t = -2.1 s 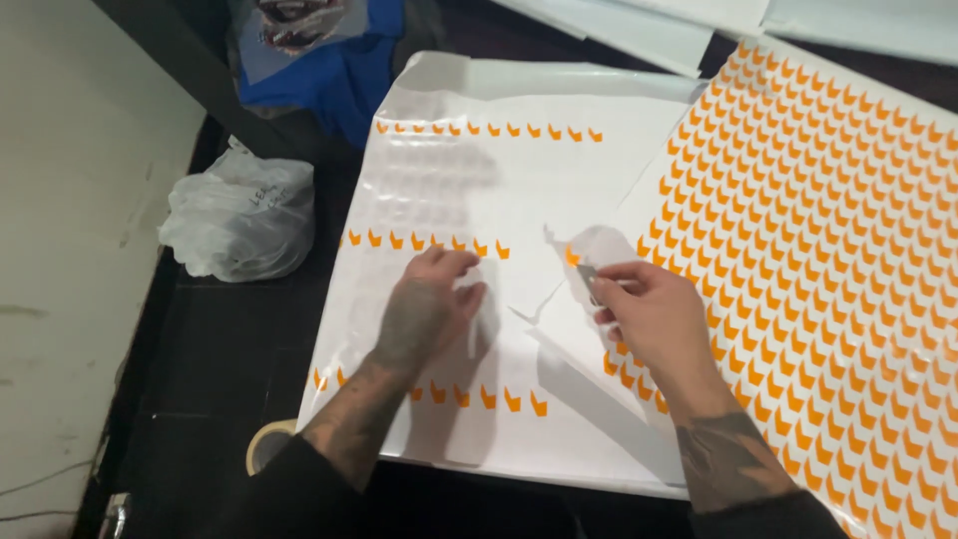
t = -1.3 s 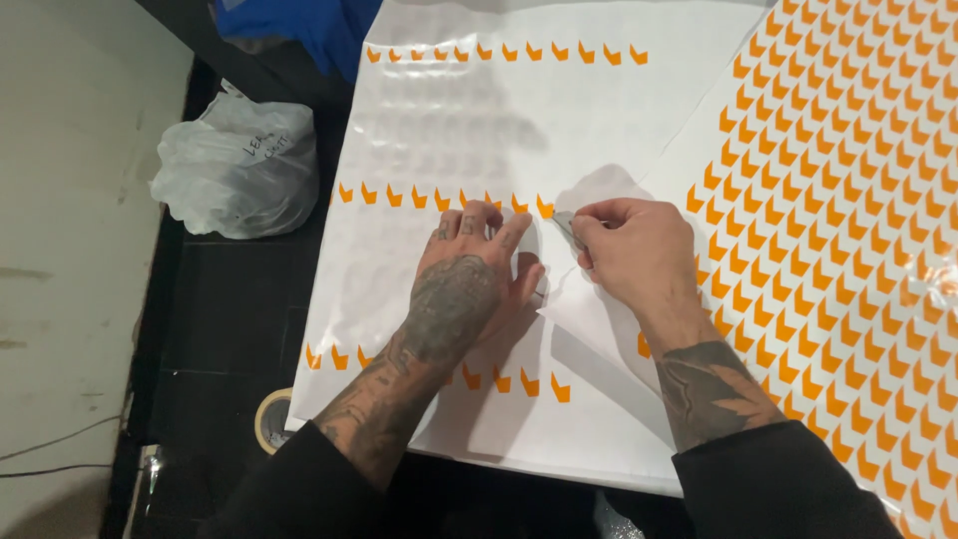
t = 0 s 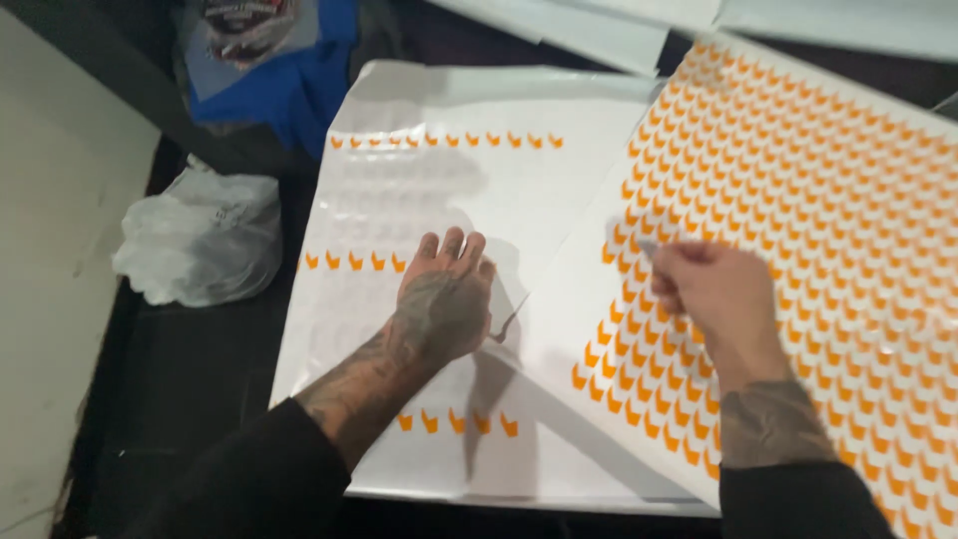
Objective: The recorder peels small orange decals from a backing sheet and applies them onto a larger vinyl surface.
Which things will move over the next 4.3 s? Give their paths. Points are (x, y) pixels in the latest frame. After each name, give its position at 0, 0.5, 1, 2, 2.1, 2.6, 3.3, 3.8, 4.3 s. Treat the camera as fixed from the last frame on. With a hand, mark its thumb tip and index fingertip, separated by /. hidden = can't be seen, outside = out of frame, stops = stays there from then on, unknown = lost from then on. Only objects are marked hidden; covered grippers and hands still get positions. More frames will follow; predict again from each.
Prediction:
small metal blade: (650, 250) (619, 279) (620, 279) (619, 279) (619, 279) (622, 273) (658, 321) (647, 263) (519, 231)
orange chevron decal: hidden (611, 258) (611, 258) (607, 260) (606, 260) (608, 255) (635, 313) (628, 249) (506, 219)
left hand: (475, 309)/(477, 275) (598, 253)/(570, 278) (607, 260)/(573, 276) (595, 267)/(566, 265) (599, 267)/(568, 266) (587, 256)/(560, 254) (439, 316)/(408, 241) (414, 338)/(382, 258) (487, 279)/(445, 216)
right hand: (659, 253)/(657, 259) (628, 273)/(630, 280) (627, 271)/(631, 280) (626, 272)/(628, 280) (627, 271)/(628, 277) (629, 274)/(626, 278) (662, 320)/(662, 328) (661, 267)/(656, 268) (527, 233)/(528, 236)

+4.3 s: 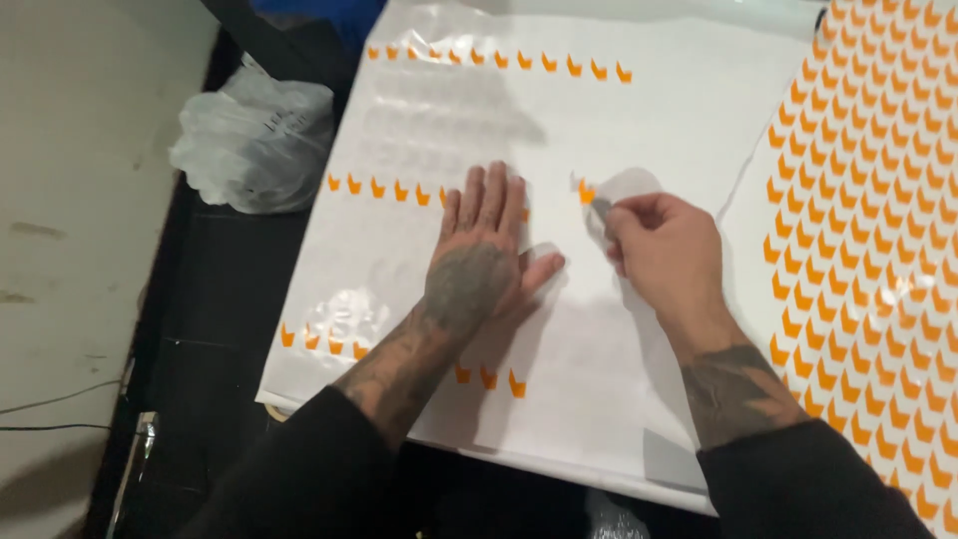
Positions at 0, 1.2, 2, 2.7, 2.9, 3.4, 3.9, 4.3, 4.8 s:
small metal blade: (602, 210) (768, 186) (564, 232) (676, 170) (860, 223) (825, 249) (818, 254) (795, 250) (604, 318)
orange chevron decal: (587, 193) (755, 158) (548, 214) stops
orange chevron decal: hidden hidden hidden hidden hidden hidden (799, 240) (771, 234) (581, 294)
left hand: (558, 262)/(515, 184) (642, 424)/(652, 403) (525, 286)/(502, 214) (541, 293)/(548, 208) (632, 250)/(638, 205) (793, 219)/(750, 248) (804, 228)/(767, 249) (774, 238)/(739, 246) (496, 352)/(484, 308)
right hand: (613, 213)/(611, 216) (781, 189)/(773, 196) (574, 227)/(575, 230) (689, 191)/(688, 193) (872, 239)/(864, 243) (841, 249)/(828, 259) (834, 250)/(824, 257) (816, 256)/(809, 258) (617, 332)/(616, 317)

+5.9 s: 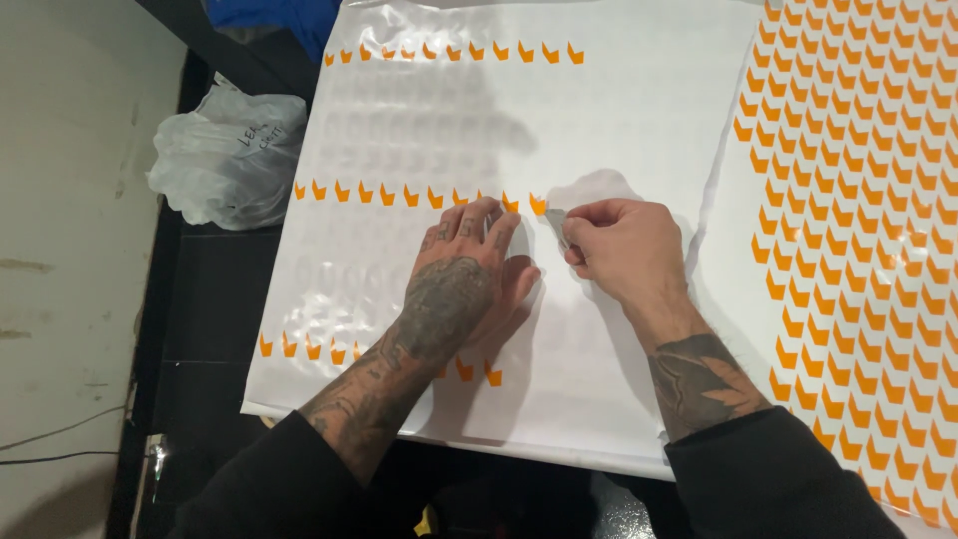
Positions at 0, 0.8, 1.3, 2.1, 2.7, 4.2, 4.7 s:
small metal blade: (557, 225) (556, 229) (564, 231) (788, 184) (787, 186) (621, 62) (619, 66)
orange chevron decal: hidden hidden hidden (777, 166) (779, 169) (600, 51) (601, 55)
left hand: (531, 277)/(509, 216) (530, 277)/(522, 203) (535, 274)/(535, 201) (775, 165)/(717, 204) (771, 167)/(725, 194) (603, 105)/(577, 41) (603, 105)/(599, 41)
right hand: (570, 221)/(570, 224) (569, 223)/(568, 226) (577, 223)/(575, 227) (806, 178)/(801, 185) (798, 184)/(793, 185) (636, 50)/(629, 56) (637, 51)/(629, 58)

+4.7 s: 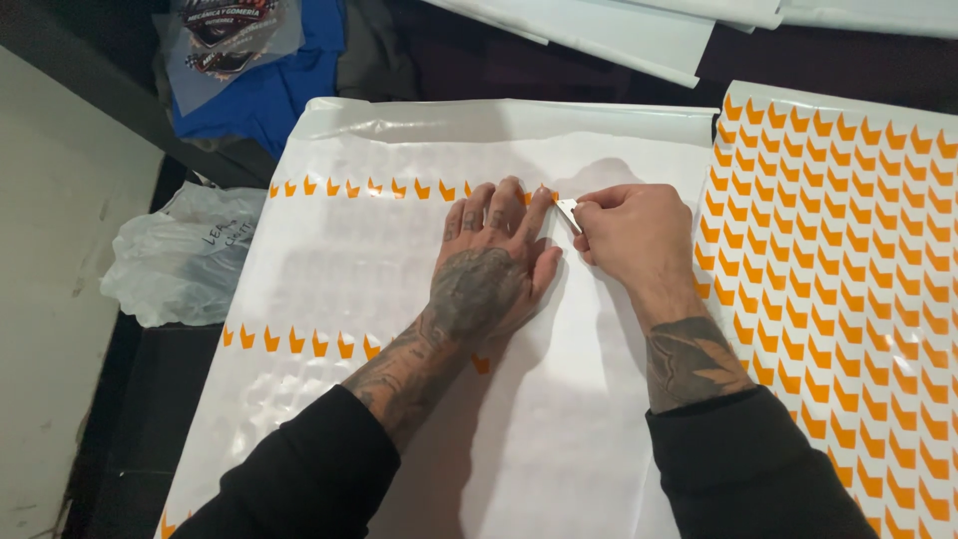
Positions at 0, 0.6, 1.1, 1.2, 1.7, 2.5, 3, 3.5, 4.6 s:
small metal blade: (567, 214) (744, 243) (740, 254) (739, 251) (741, 250) (672, 228) (596, 214) (599, 215) (604, 217)
orange chevron decal: hidden hidden (719, 257) (719, 257) (718, 256) (650, 205) (581, 191) stops
left hand: (551, 255)/(544, 191) (552, 245)/(536, 200) (717, 256)/(680, 277) (726, 238)/(683, 276) (721, 243)/(684, 280) (589, 244)/(558, 222) (573, 259)/(550, 205) (573, 258)/(548, 198) (574, 258)/(572, 191)
right hand: (584, 203)/(577, 206) (757, 228)/(762, 243) (757, 251)/(759, 257) (757, 249)/(758, 252) (757, 248)/(757, 254) (685, 228)/(679, 229) (610, 206)/(607, 213) stops

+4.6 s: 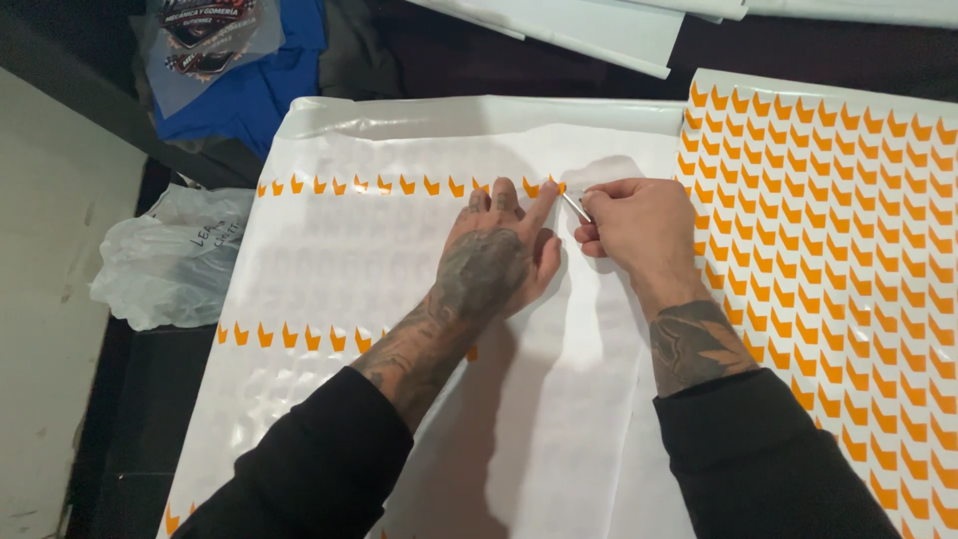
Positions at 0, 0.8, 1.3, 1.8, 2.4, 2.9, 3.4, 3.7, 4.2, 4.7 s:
small metal blade: (576, 205) (715, 202) (707, 208) (716, 191) (604, 202) (593, 203) (600, 205) stops
orange chevron decal: hidden (688, 194) (690, 189) (695, 178) (585, 182) (575, 184) stops
left hand: (549, 245)/(545, 181) (688, 189)/(653, 195) (684, 190)/(651, 219) (690, 173)/(658, 195) (557, 263)/(546, 203) (556, 266)/(544, 201) (557, 267)/(548, 192) (556, 268)/(549, 190) (555, 268)/(548, 191) (560, 266)/(551, 183)
right hand: (587, 194)/(585, 200) (728, 202)/(725, 202) (723, 201)/(718, 206) (732, 196)/(721, 195) (613, 197)/(611, 202) (603, 194)/(601, 199) (614, 189)/(609, 195) stops

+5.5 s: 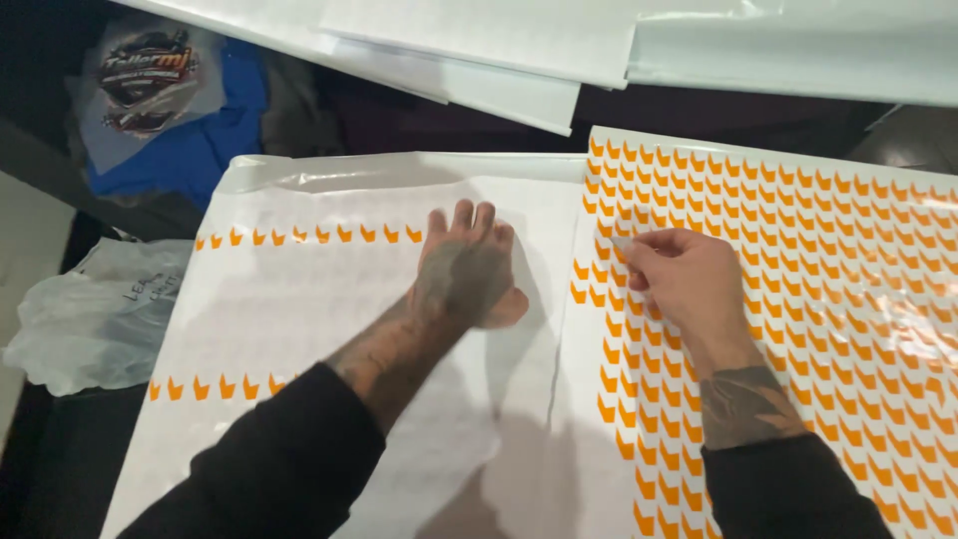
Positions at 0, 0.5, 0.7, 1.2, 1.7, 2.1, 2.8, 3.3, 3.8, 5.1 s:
small metal blade: (621, 246) (612, 279) (608, 288) (603, 289) (601, 283) (603, 265) (533, 242) (532, 242) (538, 241) (599, 307)
orange chevron decal: (581, 271) (581, 271) (581, 271) (587, 274) (588, 269) (586, 251) (515, 228) (513, 229) (515, 230) (522, 232)
left hand: (507, 287)/(498, 235) (572, 275)/(568, 253) (587, 268)/(560, 289) (591, 270)/(561, 299) (588, 269)/(565, 290) (508, 299)/(494, 282) (502, 315)/(487, 254) (502, 316)/(487, 256) (528, 291)/(504, 235) (582, 302)/(547, 320)
right hand: (628, 244)/(632, 248) (624, 277)/(626, 281) (617, 282)/(617, 290) (611, 281)/(613, 289) (611, 276)/(608, 282) (615, 272)/(610, 269) (541, 232)/(539, 236) (541, 234)/(541, 237) (550, 236)/(548, 239) (607, 306)/(606, 308)

